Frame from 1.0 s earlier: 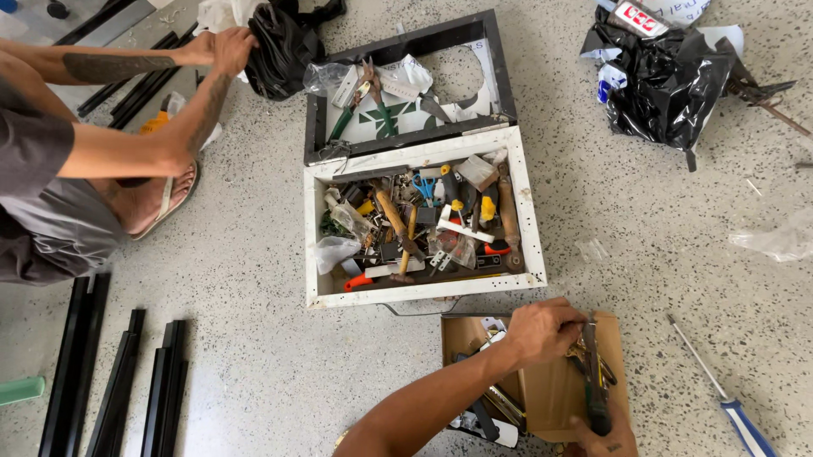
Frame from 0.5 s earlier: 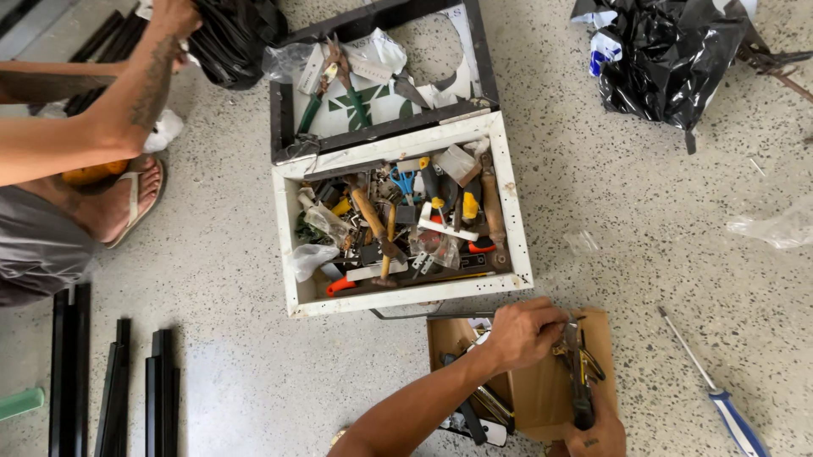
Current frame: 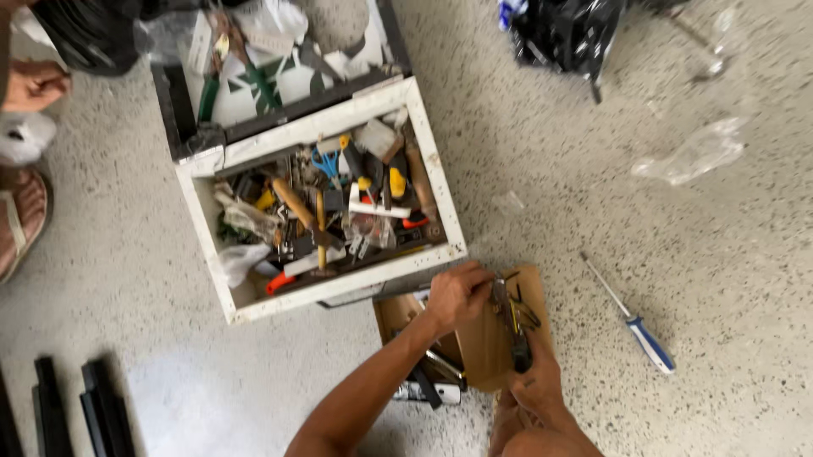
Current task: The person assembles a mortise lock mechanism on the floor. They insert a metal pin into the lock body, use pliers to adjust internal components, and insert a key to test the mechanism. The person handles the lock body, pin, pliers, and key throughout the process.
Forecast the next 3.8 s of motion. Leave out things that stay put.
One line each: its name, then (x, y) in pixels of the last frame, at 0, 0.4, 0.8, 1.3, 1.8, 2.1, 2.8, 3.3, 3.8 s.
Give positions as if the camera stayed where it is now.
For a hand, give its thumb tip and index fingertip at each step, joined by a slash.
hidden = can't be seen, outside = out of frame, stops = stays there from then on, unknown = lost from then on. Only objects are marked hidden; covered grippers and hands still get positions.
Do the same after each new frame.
green-handled pliers: (513, 328) (515, 322) (512, 311) (509, 311) (508, 317) (512, 325) (514, 315) (539, 321) (562, 323)
small dark lock part with metal pin: (486, 282) (490, 276) (483, 272) (475, 268) (472, 274) (480, 279) (477, 270) (464, 257) (479, 285)
left hand: (488, 284)/(493, 277) (489, 279)/(492, 273) (488, 271)/(490, 266) (480, 268)/(481, 265) (475, 277)/(475, 274) (484, 281)/(487, 277) (481, 270)/(483, 265) (479, 260)/(483, 251) (495, 293)/(498, 273)
right hand: (514, 367)/(527, 327) (511, 356)/(520, 320) (513, 354)/(523, 309) (507, 348)/(526, 303) (503, 343)/(527, 304) (505, 356)/(528, 315) (519, 360)/(529, 314) (544, 374)/(544, 341) (551, 372)/(556, 339)

